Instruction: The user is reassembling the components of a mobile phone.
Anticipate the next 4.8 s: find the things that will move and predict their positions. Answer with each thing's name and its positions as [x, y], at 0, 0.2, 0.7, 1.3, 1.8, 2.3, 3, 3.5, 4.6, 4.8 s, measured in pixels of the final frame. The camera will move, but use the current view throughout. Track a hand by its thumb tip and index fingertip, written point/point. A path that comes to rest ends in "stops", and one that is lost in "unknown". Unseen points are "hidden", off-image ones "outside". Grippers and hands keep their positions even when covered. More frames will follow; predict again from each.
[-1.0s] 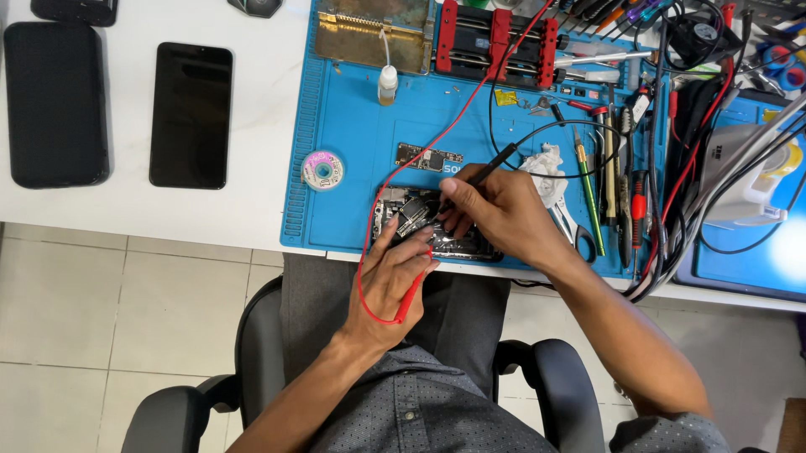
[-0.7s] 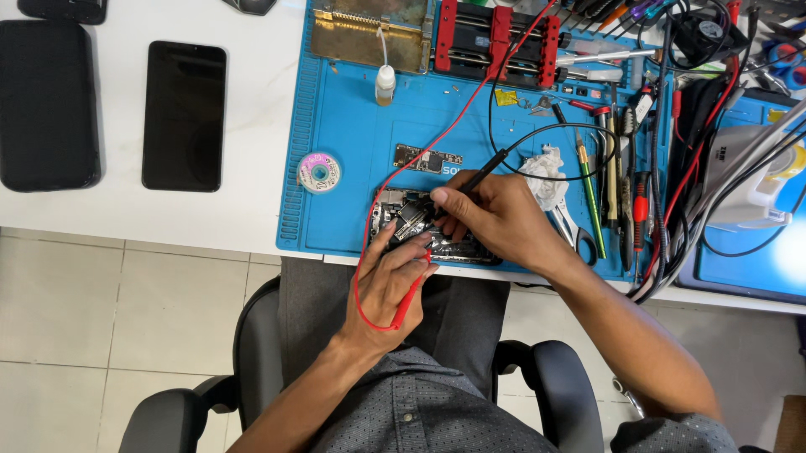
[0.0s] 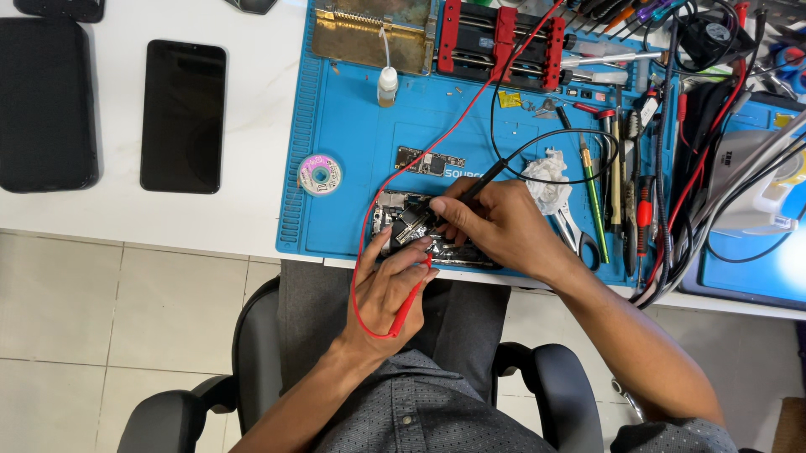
red multimeter probe: [408, 303] [396, 298] [400, 296] [402, 294] [404, 297] [406, 289] outside [682, 417] hidden hidden
black multimeter probe: [475, 187] [475, 191] [474, 192] [474, 193] [475, 205] [478, 231] outside [698, 410] hidden hidden
small phone circuit board: [411, 225] [411, 225] [411, 225] [412, 223] [414, 224] [415, 222] [433, 330] [413, 220] [352, 257] [365, 213]
left hand: [435, 276]/[430, 277] [429, 271]/[422, 274] [430, 270]/[420, 270] [431, 267]/[421, 269] [425, 270]/[423, 270] [426, 270]/[421, 272] outside [411, 252]/[395, 230] [375, 270]/[363, 270] [402, 227]/[396, 238]
right hand: [437, 212]/[437, 223] [437, 216]/[439, 224] [437, 218]/[440, 225] [437, 218]/[438, 224] [437, 228]/[447, 237] [440, 245]/[437, 240] outside/[610, 392] [674, 399]/[648, 394] [444, 262]/[434, 250] [462, 239]/[456, 220]

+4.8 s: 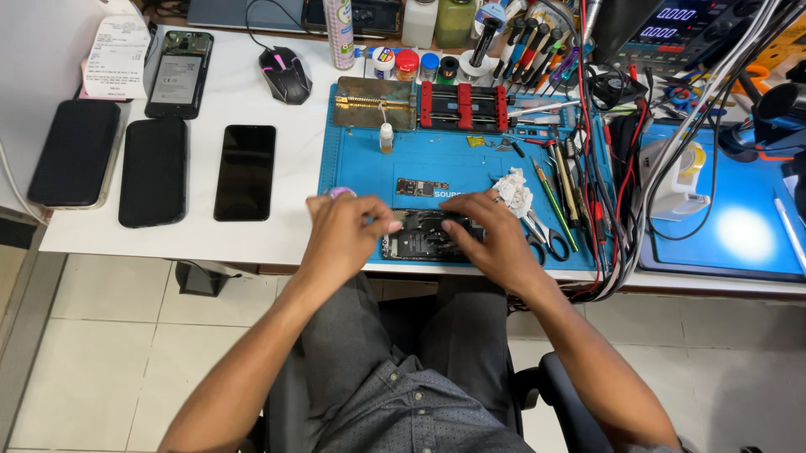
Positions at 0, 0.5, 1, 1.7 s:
small phone circuit board: [374, 220] [422, 187] [422, 190] [425, 194]
left hand: [402, 228]/[398, 236] [420, 187]/[413, 188] [408, 206]/[408, 193] [409, 230]/[403, 198]
right hand: [446, 230]/[440, 216] [444, 192]/[437, 185] [443, 205]/[437, 186] [471, 224]/[464, 199]

